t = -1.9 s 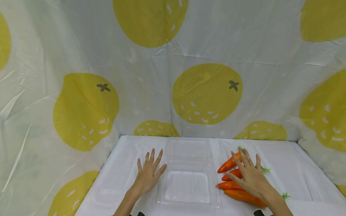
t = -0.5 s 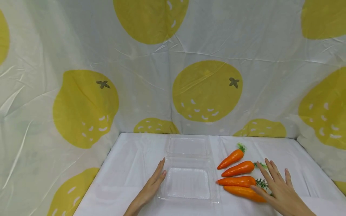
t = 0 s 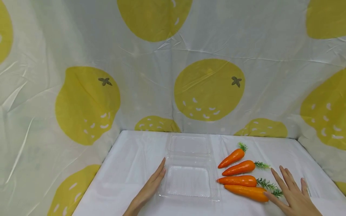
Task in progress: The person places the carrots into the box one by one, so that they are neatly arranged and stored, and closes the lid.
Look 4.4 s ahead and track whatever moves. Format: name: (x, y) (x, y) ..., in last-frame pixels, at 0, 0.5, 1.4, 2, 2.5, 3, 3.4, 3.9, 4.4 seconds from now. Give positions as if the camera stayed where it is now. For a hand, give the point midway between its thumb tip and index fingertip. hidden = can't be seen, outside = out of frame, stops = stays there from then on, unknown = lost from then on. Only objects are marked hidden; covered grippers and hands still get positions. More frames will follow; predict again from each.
right hand: (265, 178) (279, 181) (271, 188) (262, 191) (259, 194) (252, 196) (250, 197) (248, 197) (255, 199)

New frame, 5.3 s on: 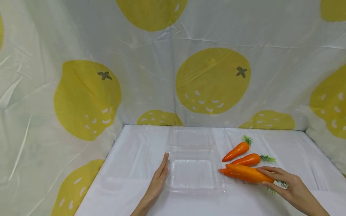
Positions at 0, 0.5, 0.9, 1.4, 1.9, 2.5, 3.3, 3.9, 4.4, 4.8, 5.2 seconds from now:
light orange toy carrot: (251, 173) (248, 166) (232, 160) (215, 157) (202, 158) (192, 160) (190, 161) stops
right hand: (258, 179) (255, 172) (240, 164) (221, 159) (205, 160) (194, 162) (191, 162) stops

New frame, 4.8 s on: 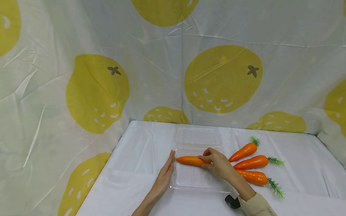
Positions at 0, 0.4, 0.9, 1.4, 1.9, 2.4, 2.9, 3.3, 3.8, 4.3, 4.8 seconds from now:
right hand: (197, 162) (197, 161) (197, 162) (195, 159) (205, 152) (223, 151) (242, 156) (256, 163) (270, 173) (279, 183) (275, 187)

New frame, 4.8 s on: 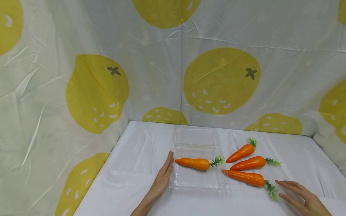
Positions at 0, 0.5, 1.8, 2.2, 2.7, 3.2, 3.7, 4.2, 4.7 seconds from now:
ridged orange toy carrot: (245, 178) (245, 178) (244, 174) (242, 174) (250, 171) (245, 162) (225, 160) (209, 161) (200, 162)
right hand: (272, 188) (266, 187) (251, 179) (250, 180) (260, 179) (258, 171) (237, 167) (217, 167) (207, 168)

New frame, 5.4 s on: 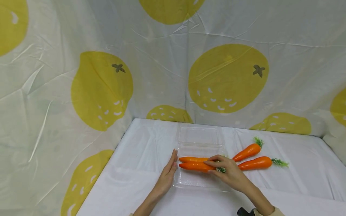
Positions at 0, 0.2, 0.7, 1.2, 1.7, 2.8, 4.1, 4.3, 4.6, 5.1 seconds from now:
right hand: (203, 168) (202, 169) (202, 171) (202, 171) (202, 171) (202, 170) (229, 162) (238, 161) (254, 161) (277, 165)

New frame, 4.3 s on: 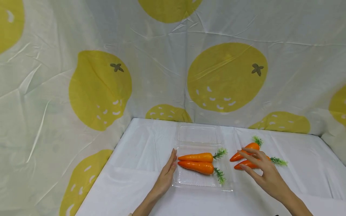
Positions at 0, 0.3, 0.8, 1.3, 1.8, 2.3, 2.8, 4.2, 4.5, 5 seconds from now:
right hand: (237, 160) (253, 160) (276, 163) (290, 166) (295, 169) (290, 174) (289, 171) (260, 162) (257, 164) (254, 163)

